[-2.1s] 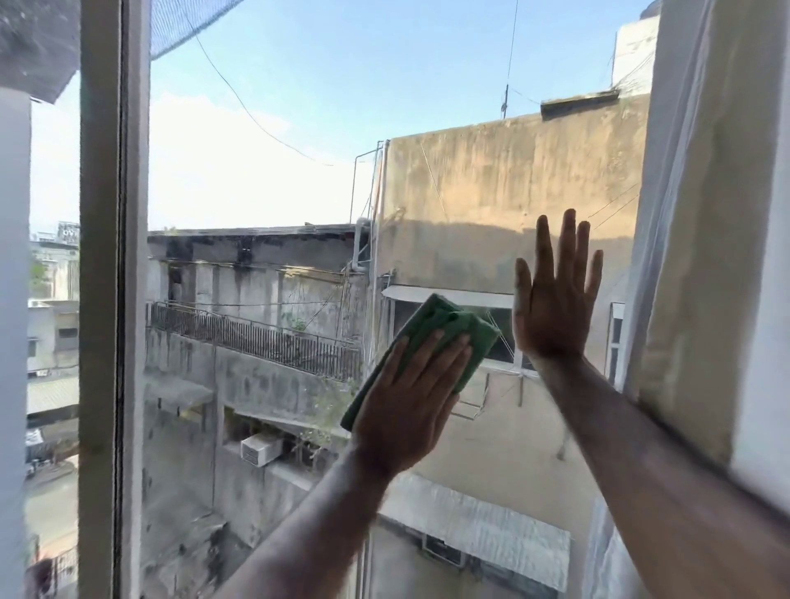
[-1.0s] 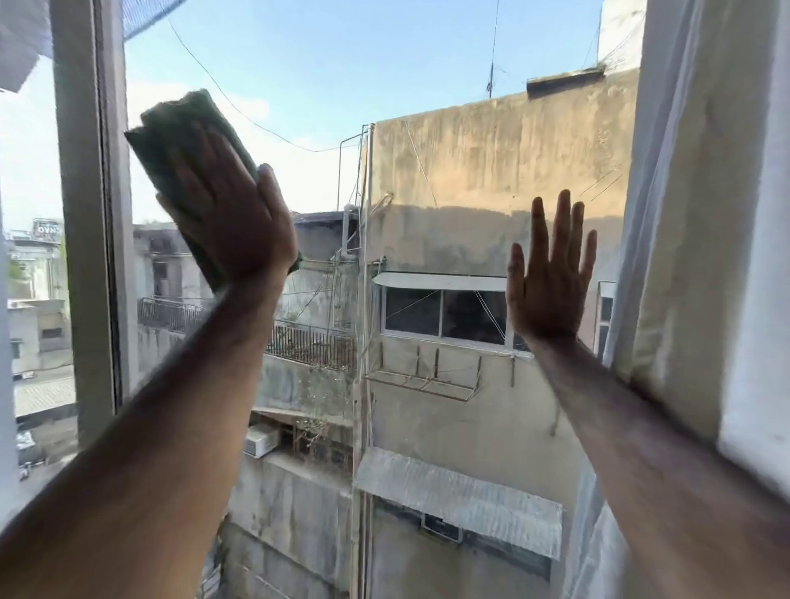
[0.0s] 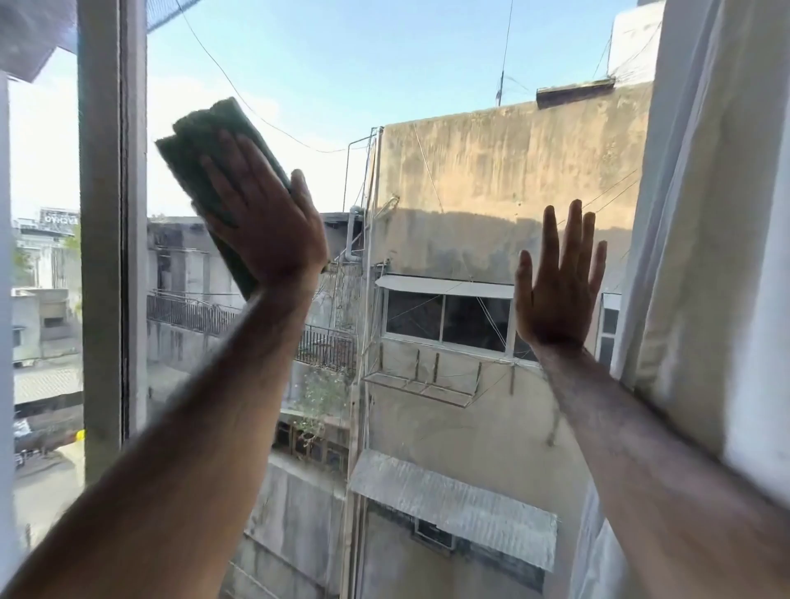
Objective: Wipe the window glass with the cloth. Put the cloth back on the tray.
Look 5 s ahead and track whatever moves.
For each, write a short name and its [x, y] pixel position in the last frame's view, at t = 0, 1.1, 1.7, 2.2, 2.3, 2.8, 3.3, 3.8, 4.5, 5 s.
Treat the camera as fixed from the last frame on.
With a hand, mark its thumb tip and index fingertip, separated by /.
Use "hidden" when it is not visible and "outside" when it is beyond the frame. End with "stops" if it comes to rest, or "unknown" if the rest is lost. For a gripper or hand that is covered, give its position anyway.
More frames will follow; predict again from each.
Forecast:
folded green cloth: [235, 195] [431, 284] [256, 283] [413, 202] [452, 241] [258, 280] [261, 269] [264, 280] [276, 292] [252, 481]
left hand: [294, 166]/[234, 143] [492, 309]/[469, 250] [309, 294]/[285, 243] [475, 221]/[449, 166] [504, 273]/[492, 215] [312, 293]/[294, 242] [264, 217]/[271, 199] [253, 223]/[262, 192] [220, 230]/[200, 218] [174, 468]/[171, 457]
right hand: [531, 250]/[562, 205] [531, 251]/[562, 206] [528, 252]/[558, 205] [531, 254]/[561, 209] [530, 255]/[558, 210] [528, 255]/[558, 208] [529, 254]/[560, 207] [530, 254]/[559, 208] [312, 352]/[324, 329] [324, 486]/[326, 477]

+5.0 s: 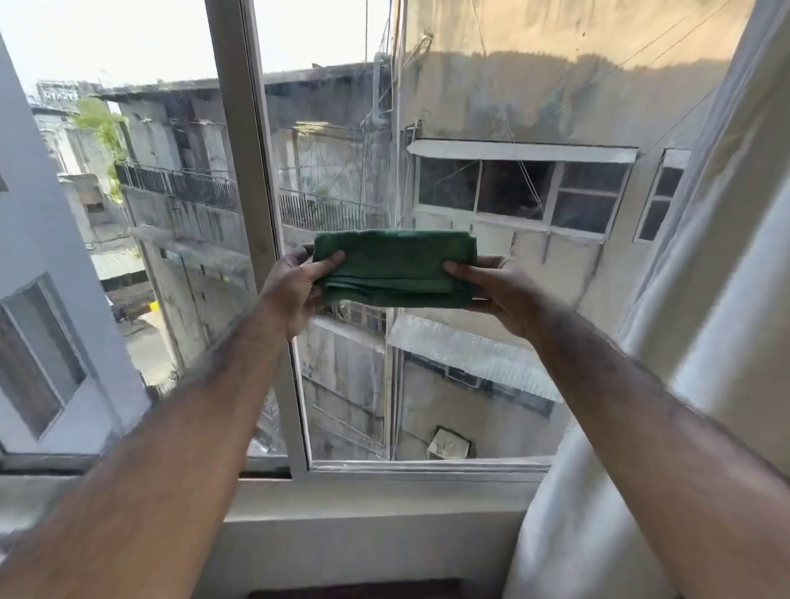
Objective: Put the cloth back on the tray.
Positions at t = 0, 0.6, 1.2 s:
folded green cloth: [395, 268] [407, 519] outside
left hand: [341, 259]/[337, 252] [358, 517]/[358, 507] outside
right hand: [448, 270]/[446, 267] [449, 527]/[448, 523] outside

